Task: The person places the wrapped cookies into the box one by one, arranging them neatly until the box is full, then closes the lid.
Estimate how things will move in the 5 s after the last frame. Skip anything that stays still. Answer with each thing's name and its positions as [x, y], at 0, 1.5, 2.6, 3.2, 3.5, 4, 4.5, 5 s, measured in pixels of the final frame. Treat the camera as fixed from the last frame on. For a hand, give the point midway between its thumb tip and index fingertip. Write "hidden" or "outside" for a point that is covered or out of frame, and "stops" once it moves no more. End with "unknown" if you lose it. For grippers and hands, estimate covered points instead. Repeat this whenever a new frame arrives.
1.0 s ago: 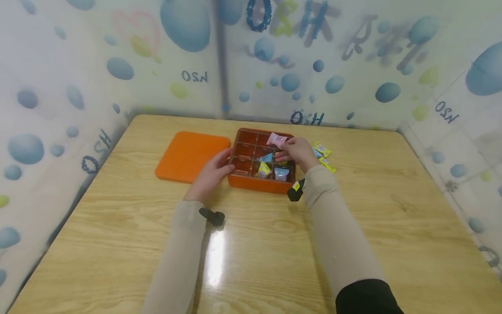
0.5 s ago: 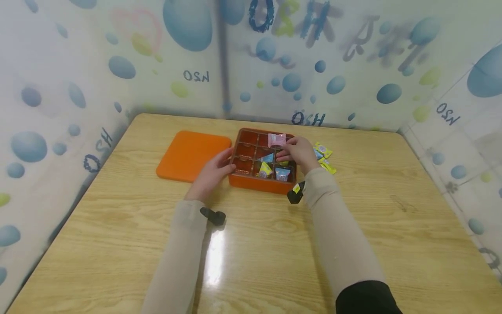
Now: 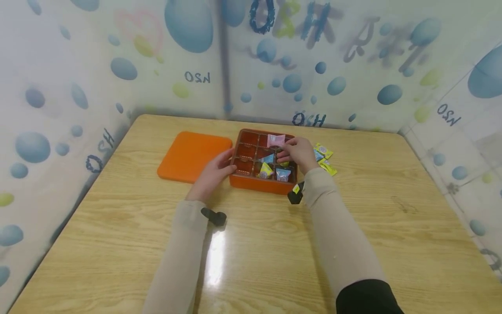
right hand: [279, 145] [278, 144] [280, 146] [282, 148] [284, 146] [291, 145] [306, 145] [324, 150]

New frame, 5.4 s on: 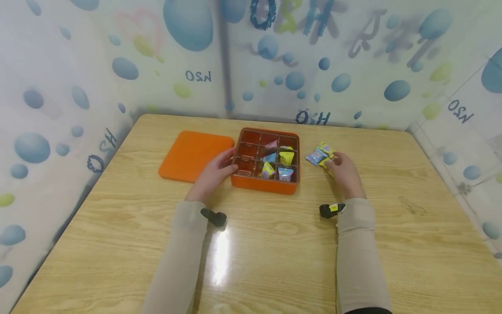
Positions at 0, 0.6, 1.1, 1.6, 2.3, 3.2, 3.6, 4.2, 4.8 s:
yellow wrapped cookie: [327, 165] [324, 165] [327, 164] [328, 157] [307, 141] [261, 150] [253, 153] [250, 156] [248, 159]
right hand: [327, 156] [320, 164] [323, 164] [323, 152] [306, 138] [259, 146] [252, 149] [248, 154] [246, 157]

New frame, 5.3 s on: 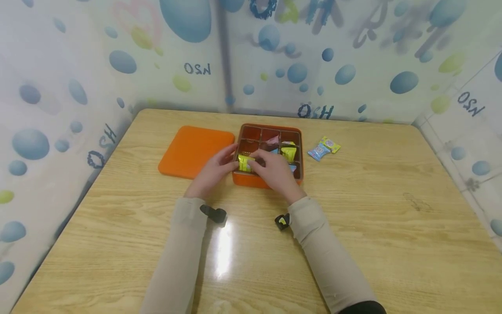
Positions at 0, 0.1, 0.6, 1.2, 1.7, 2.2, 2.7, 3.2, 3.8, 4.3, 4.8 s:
right hand: [244, 161] [244, 161] [243, 164] [242, 164] [243, 162] [243, 163] [243, 164] [245, 160] [267, 146] [302, 137] [322, 142]

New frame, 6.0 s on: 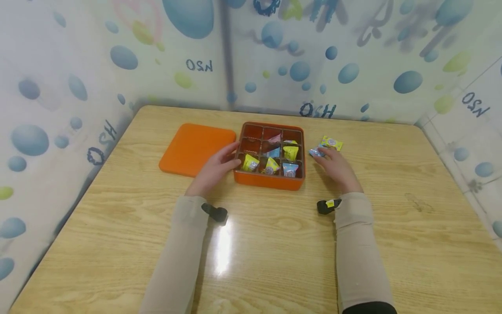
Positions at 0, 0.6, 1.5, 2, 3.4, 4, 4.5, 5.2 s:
blue wrapped cookie: [316, 153] [313, 157] [313, 160] [315, 162] [316, 155] [319, 144] [310, 139] [291, 140]
right hand: [313, 151] [311, 156] [308, 158] [309, 158] [319, 148] [324, 140] [317, 136] [297, 137]

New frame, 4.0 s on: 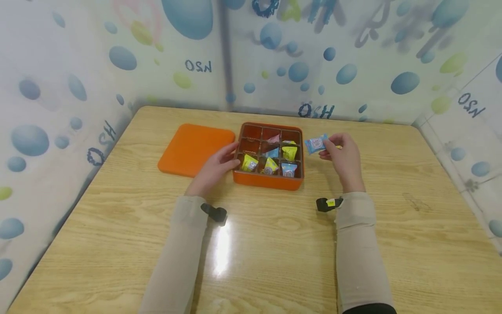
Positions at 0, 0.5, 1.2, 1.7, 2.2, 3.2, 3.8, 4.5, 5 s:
blue wrapped cookie: [317, 144] [308, 140] [289, 141] [270, 140] [261, 143] [258, 148] [254, 149] stops
right hand: [322, 140] [315, 137] [295, 138] [277, 141] [267, 144] [263, 149] [259, 151] stops

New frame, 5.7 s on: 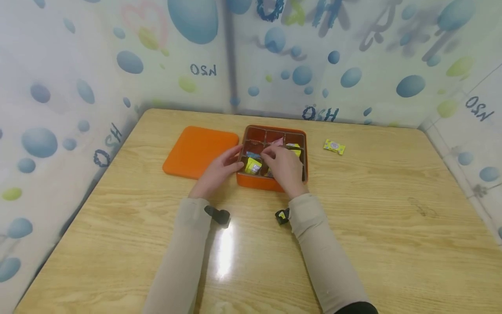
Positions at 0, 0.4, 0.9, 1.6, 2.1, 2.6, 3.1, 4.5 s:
right hand: [257, 154] [258, 153] [260, 150] [294, 138] [321, 141] [335, 145] [328, 145] [322, 145]

